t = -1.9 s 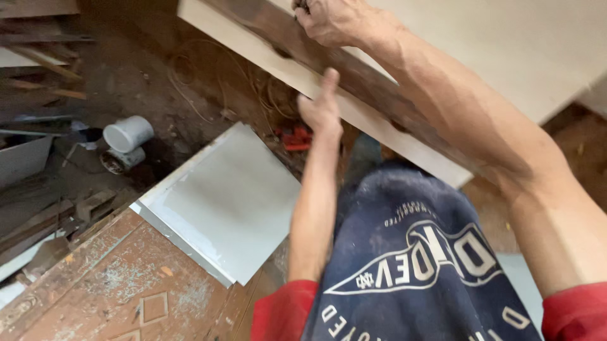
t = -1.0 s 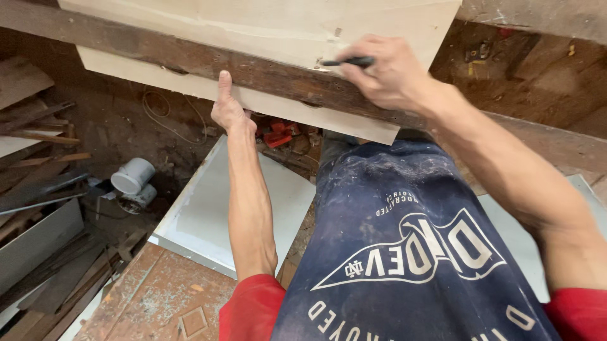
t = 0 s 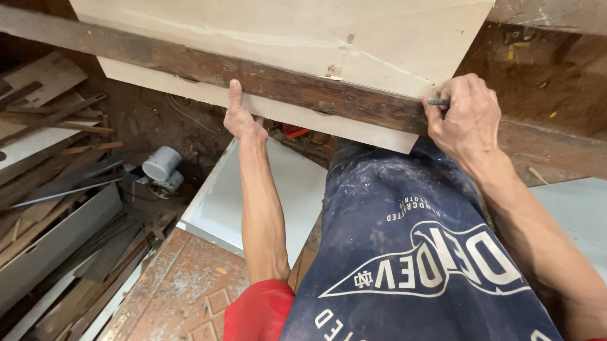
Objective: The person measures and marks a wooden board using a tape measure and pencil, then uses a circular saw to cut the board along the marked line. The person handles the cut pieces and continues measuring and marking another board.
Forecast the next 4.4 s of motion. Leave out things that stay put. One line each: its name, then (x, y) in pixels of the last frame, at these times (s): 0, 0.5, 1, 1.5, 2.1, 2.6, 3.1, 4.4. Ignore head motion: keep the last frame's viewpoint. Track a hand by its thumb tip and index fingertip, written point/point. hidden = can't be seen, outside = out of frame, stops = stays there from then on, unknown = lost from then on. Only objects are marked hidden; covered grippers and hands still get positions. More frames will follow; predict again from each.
long dark wooden straightedge: (322, 94) (325, 88) (322, 88) (322, 91) (310, 92) (315, 93) (325, 96) (339, 75)
dark marking pencil: (438, 101) (474, 86) (478, 80) (469, 84) (346, 76) (335, 89) hidden (371, 41)
plywood board with two holes: (285, 40) (272, 31) (277, 38) (290, 43) (315, 48) (310, 51) (301, 46) (326, 21)
left hand: (235, 82)/(242, 89) (225, 80)/(233, 84) (227, 79)/(235, 84) (232, 85)/(240, 88) (241, 83)/(246, 95) (240, 87)/(246, 96) (233, 88)/(240, 96) (256, 69)/(260, 79)
right hand: (430, 99)/(447, 99) (450, 99)/(475, 102) (454, 95)/(478, 100) (449, 99)/(473, 105) (342, 75)/(341, 72) (344, 77)/(341, 75) unknown

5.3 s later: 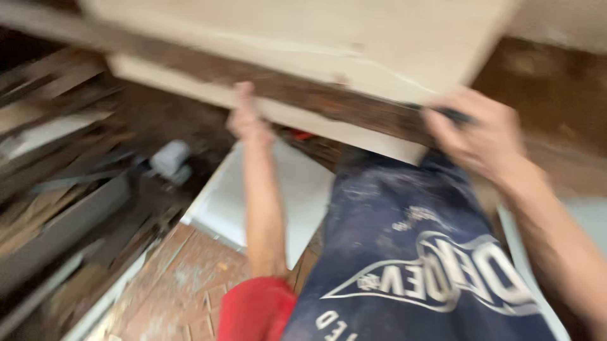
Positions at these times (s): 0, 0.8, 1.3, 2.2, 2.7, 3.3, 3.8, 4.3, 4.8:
long dark wooden straightedge: (327, 99) (358, 96) (361, 89) (361, 94) (360, 99) (350, 93) (352, 95) (237, 56) (231, 50)
dark marking pencil: (442, 113) (212, 67) (218, 68) (219, 66) (197, 59) (185, 53) (189, 56) outside (126, 14)
plywood board with two holes: (308, 43) (321, 4) (320, 2) (324, 1) outside outside outside outside outside
left hand: (248, 81)/(252, 97) (265, 86)/(264, 88) (267, 81)/(267, 88) (269, 84)/(266, 88) (270, 85)/(267, 88) (267, 87)/(266, 88) (259, 84)/(260, 86) (270, 69)/(271, 82) (269, 60)/(273, 77)
right hand: (438, 117)/(439, 111) (211, 69)/(210, 66) (214, 68)/(213, 63) (216, 67)/(216, 62) (195, 61)/(191, 53) (180, 55)/(181, 49) (181, 53)/(187, 51) outside (128, 13)/(137, 16)

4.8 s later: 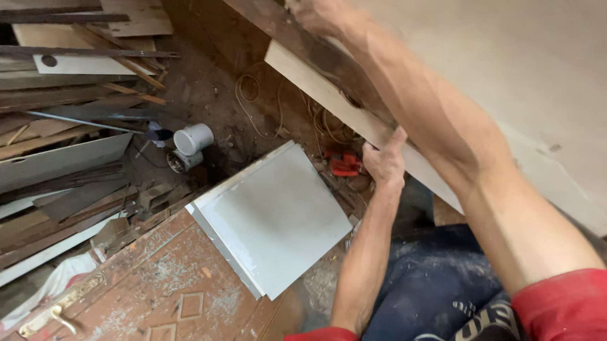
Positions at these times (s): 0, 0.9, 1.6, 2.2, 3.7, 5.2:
long dark wooden straightedge: (365, 95) (402, 164) (510, 146) (524, 140) hidden hidden
dark marking pencil: (289, 9) (463, 170) (589, 214) outside outside outside
plywood board with two holes: (493, 81) (386, 108) outside stops
left hand: (404, 127)/(383, 133) (344, 129)/(337, 140) (447, 110)/(426, 118) (482, 135)/(451, 137) unknown
right hand: (294, 10)/(297, 16) (458, 172)/(459, 170) (575, 227)/(606, 211) (601, 215)/outside outside outside

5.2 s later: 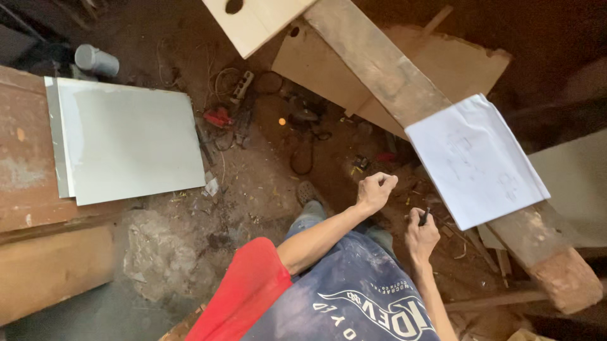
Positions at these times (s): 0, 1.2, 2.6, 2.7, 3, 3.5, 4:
dark marking pencil: (423, 218) (324, 26) outside outside (324, 44) (327, 25) (355, 32)
yellow and black tape measure: hidden hidden outside outside (308, 38) (313, 39) (338, 36)
left hand: (394, 175)/(391, 180) (314, 37)/(305, 31) (290, 26)/(282, 30) (279, 20)/(278, 33) (306, 22)/(316, 38) (317, 41)/(317, 45) (300, 53)/(305, 57)
right hand: (415, 209)/(417, 208) (316, 31)/(322, 33) outside outside (309, 42)/(319, 36) (314, 39)/(327, 34) (337, 37)/(341, 39)

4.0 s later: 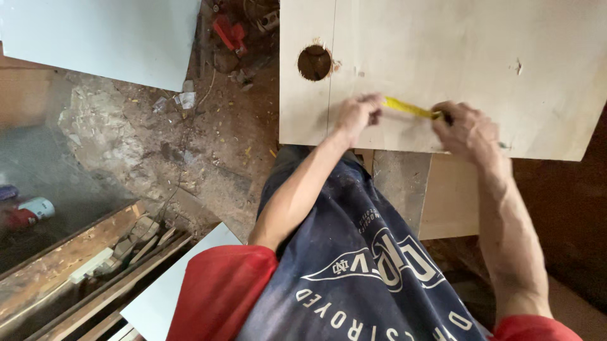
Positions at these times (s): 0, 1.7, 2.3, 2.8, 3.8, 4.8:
plywood board with two holes: (436, 62) (500, 6) (432, 48) (376, 58) stops
yellow and black tape measure: (443, 117) outside (416, 154) (334, 168) (241, 99) hidden
red and grey circular saw: hidden hidden hidden (320, 82) (330, 96) (367, 180)
left hand: (374, 96)/(377, 99) (375, 129)/(363, 101) (321, 86)/(322, 96) (291, 117)/(297, 116) (281, 134)/(281, 135) (269, 70)/(268, 66)
right hand: (440, 121)/(441, 115) (595, 70)/outside (418, 140)/(416, 144) (321, 159)/(325, 154) (315, 112)/(329, 105) (329, 201)/(346, 187)

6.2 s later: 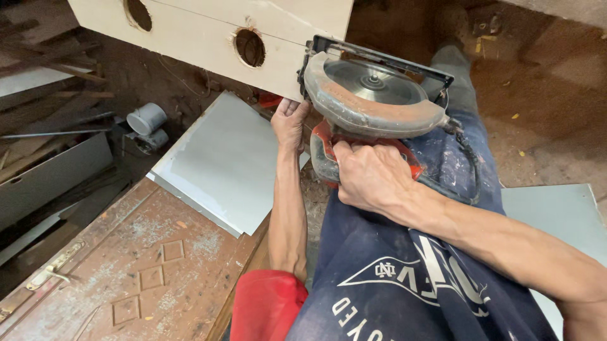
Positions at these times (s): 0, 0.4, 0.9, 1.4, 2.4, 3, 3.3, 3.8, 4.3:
plywood board with two holes: (228, 33) (235, 33) (240, 34) (239, 31) (236, 32) (236, 33) (235, 33) (236, 30) (246, 23)
red and grey circular saw: (372, 109) (371, 110) (373, 111) (372, 111) (369, 110) (367, 105) (365, 103) stops
left hand: (308, 103)/(300, 88) (307, 104)/(302, 92) (308, 104)/(304, 93) (307, 102)/(303, 92) (305, 103)/(306, 97) (302, 99)/(308, 99) (300, 97)/(308, 103) (296, 99)/(309, 103) (299, 96)/(306, 97)
right hand: (351, 175)/(347, 157) (351, 175)/(347, 156) (352, 177)/(347, 158) (351, 178)/(346, 158) (350, 176)/(345, 159) (348, 173)/(342, 155) (346, 173)/(341, 153) (340, 173)/(334, 154) (337, 171)/(332, 152)

